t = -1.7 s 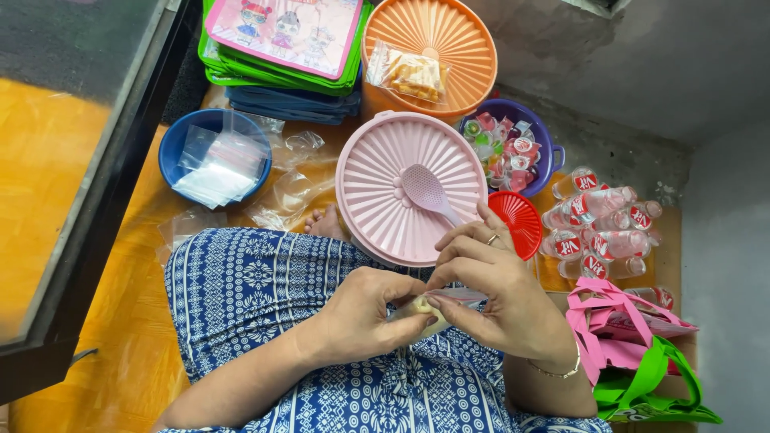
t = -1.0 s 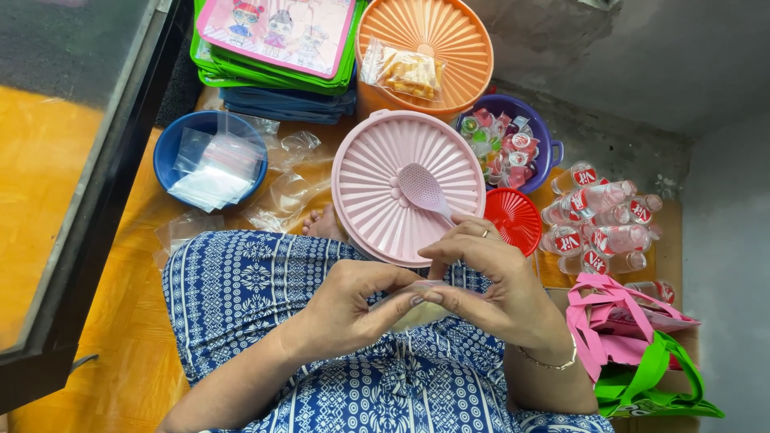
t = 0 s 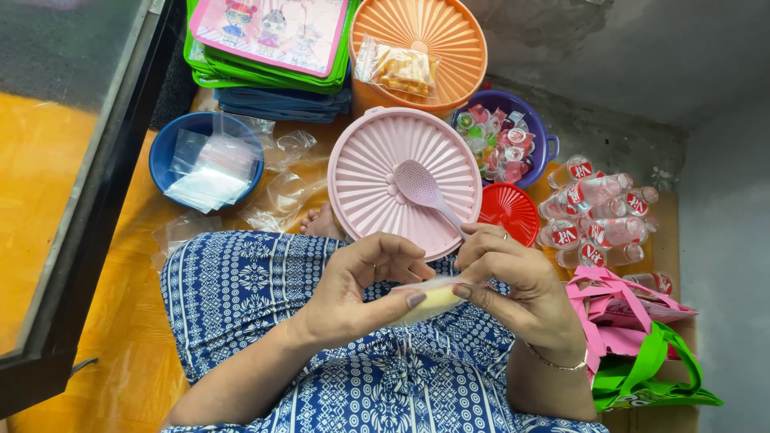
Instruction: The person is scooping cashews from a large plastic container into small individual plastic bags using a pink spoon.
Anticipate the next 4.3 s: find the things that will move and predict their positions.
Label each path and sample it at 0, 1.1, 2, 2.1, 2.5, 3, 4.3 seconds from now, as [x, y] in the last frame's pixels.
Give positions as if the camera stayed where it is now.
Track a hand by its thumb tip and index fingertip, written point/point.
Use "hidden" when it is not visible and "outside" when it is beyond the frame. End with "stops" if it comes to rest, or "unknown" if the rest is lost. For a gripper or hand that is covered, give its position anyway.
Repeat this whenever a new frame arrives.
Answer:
left hand: [426, 298]/[426, 256] [439, 301]/[442, 292] [418, 292]/[410, 298] [418, 292]/[406, 299] [426, 297]/[411, 305] [416, 299]/[400, 308] [436, 316]/[429, 305]
right hand: [453, 289]/[456, 291] [475, 283]/[476, 290] [449, 289]/[454, 288] [445, 296]/[449, 283] [437, 299]/[450, 305] [448, 306]/[472, 319] [445, 262]/[449, 264]

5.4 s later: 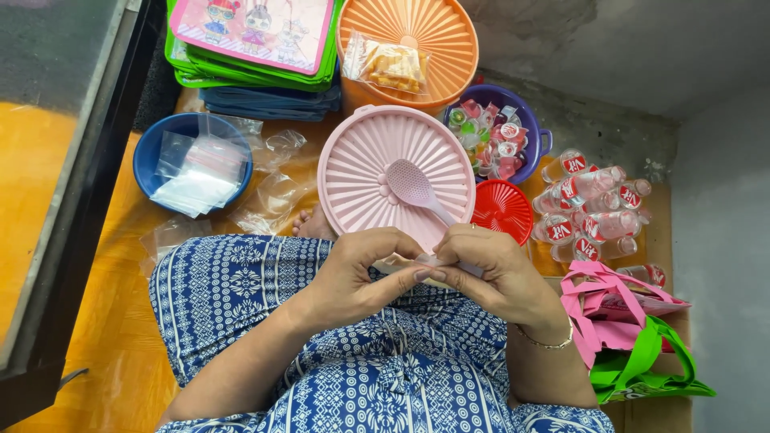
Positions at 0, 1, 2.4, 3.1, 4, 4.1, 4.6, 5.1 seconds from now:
clear zip bag of pale cashew-shaped snacks: [407, 267] [351, 273] [388, 231] [398, 76] [399, 65] stops
clear zip bag of orange snacks: [386, 65] [386, 65] [386, 65] [360, 46] [361, 34] [358, 31] [355, 47] [355, 47]
left hand: [428, 272]/[432, 263] [314, 188]/[326, 205] [371, 216]/[366, 196] [369, 73]/[364, 73] [380, 53]/[375, 53] [373, 50]/[368, 51] [269, 128]/[290, 158] [289, 214]/[243, 171]
right hand: [430, 272]/[435, 278] [503, 252]/[511, 277] [415, 239]/[414, 225] [413, 72]/[445, 54] [410, 80]/[430, 65] [413, 77]/[432, 64] [494, 172]/[491, 164] [352, 299]/[343, 238]

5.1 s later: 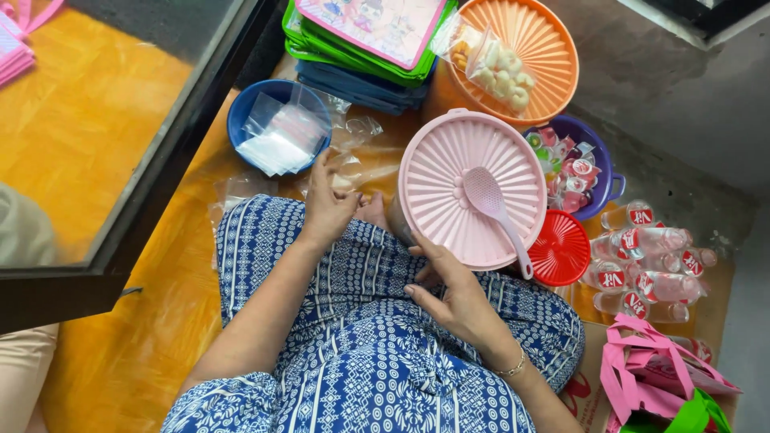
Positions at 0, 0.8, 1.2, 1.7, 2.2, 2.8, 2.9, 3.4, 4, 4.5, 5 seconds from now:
small clear zip bag: hidden hidden [274, 150] [315, 147] [450, 260] [472, 299] [475, 296] [472, 290] [489, 285] [473, 280] [469, 277]
left hand: [359, 195]/[328, 144] [316, 172]/[303, 169] [301, 173]/[299, 170] [318, 142]/[307, 142] [449, 256]/[448, 229] [472, 279]/[473, 279] [477, 277]/[482, 260] [484, 322]/[489, 254] [487, 288]/[495, 248] [476, 294]/[478, 252] [464, 308]/[473, 237]
right hand: [408, 287]/[414, 228] [373, 293]/[363, 270] [375, 292]/[366, 273] [388, 296]/[372, 276] [496, 248]/[486, 248] [487, 288]/[491, 291] [487, 287]/[496, 294] [462, 288]/[484, 296] [485, 278]/[497, 264] [484, 288]/[487, 299] [470, 290]/[481, 303]

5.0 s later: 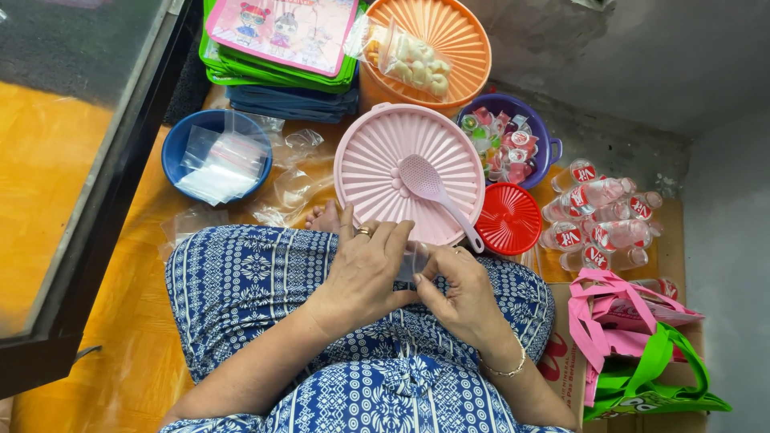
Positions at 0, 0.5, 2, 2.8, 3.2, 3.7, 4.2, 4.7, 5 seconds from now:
small clear zip bag: [411, 263] [404, 269] [397, 190] [402, 199] [410, 210] [419, 220] [411, 231] [414, 249] [422, 234]
red jelly cup: hidden hidden [505, 151] [521, 149] [519, 146] [501, 160] [403, 237] [398, 267] [405, 251]
left hand: [417, 296]/[408, 224] [412, 281]/[400, 249] [414, 204]/[399, 171] [418, 210]/[408, 183] [427, 222]/[413, 193] [425, 228]/[418, 193] [435, 247]/[405, 209] [414, 294]/[432, 257] [409, 283]/[424, 241]
right hand: [413, 275]/[426, 286] [396, 298]/[403, 286] [497, 162]/[508, 149] [529, 146]/[527, 139] [528, 141]/[524, 136] [506, 156]/[502, 149] [406, 250]/[405, 226] [446, 223]/[436, 230] [455, 213]/[447, 223]

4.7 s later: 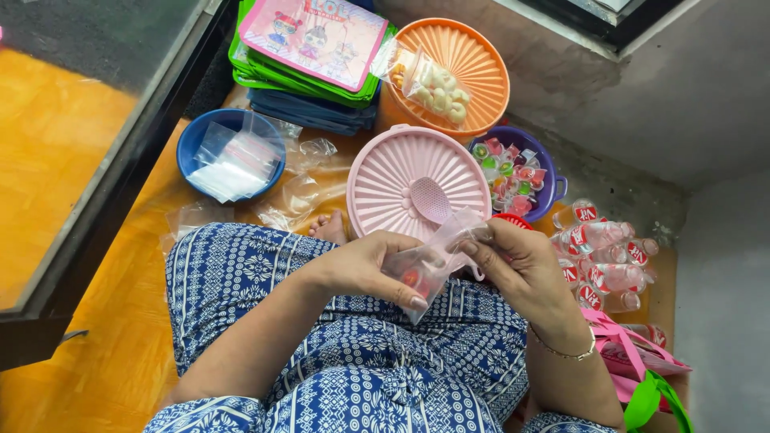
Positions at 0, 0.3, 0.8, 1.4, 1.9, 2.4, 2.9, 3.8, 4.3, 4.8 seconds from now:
small clear zip bag: [431, 265] [440, 251] [444, 245] [445, 243] [443, 248] [440, 250] [436, 257] [438, 256] [437, 262] [422, 289]
red jelly cup: [413, 280] [419, 265] [417, 254] [417, 250] [412, 251] [406, 251] [397, 259] [401, 270] [404, 281] [402, 314]
whitish jelly cup: hidden hidden hidden hidden hidden hidden [526, 257] [491, 256] [475, 251] [441, 281]
left hand: [427, 309]/[445, 275] [421, 298]/[438, 258] [429, 268]/[434, 241] [421, 254]/[418, 227] [406, 232]/[408, 214] [418, 258]/[421, 240] [422, 274]/[419, 226] [416, 253]/[418, 233] [425, 264]/[428, 228] [426, 279]/[454, 278]
right hand: [464, 243]/[454, 249] [475, 235]/[465, 243] [477, 241]/[465, 245] [484, 241]/[475, 237] [463, 265]/[458, 259] [476, 261]/[464, 257] [532, 273]/[544, 251] [499, 237]/[489, 232] [472, 261]/[478, 219] [455, 276]/[451, 256]

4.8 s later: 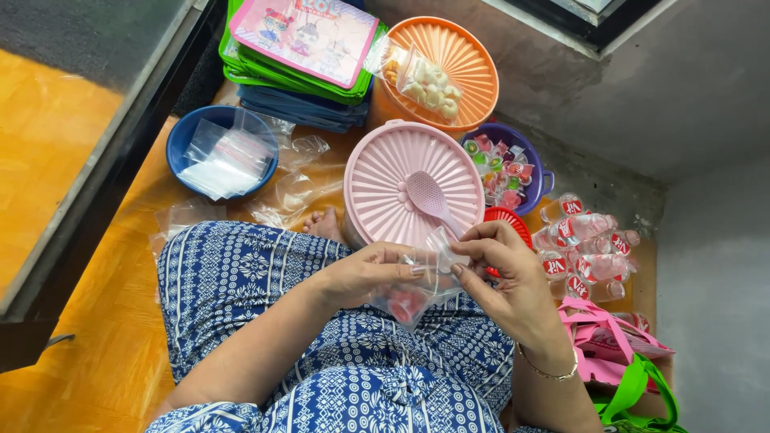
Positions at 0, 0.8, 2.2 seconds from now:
small clear zip bag: [422, 280] [410, 295] [436, 237]
red jelly cup: [403, 306] [407, 316] [418, 261]
whitish jelly cup: [440, 272] [398, 299] [442, 252]
left hand: [426, 270]/[452, 269] [430, 286]/[453, 271] [442, 278]/[434, 249]
right hand: [454, 267]/[450, 247] [436, 271]/[429, 265] [452, 238]/[466, 199]

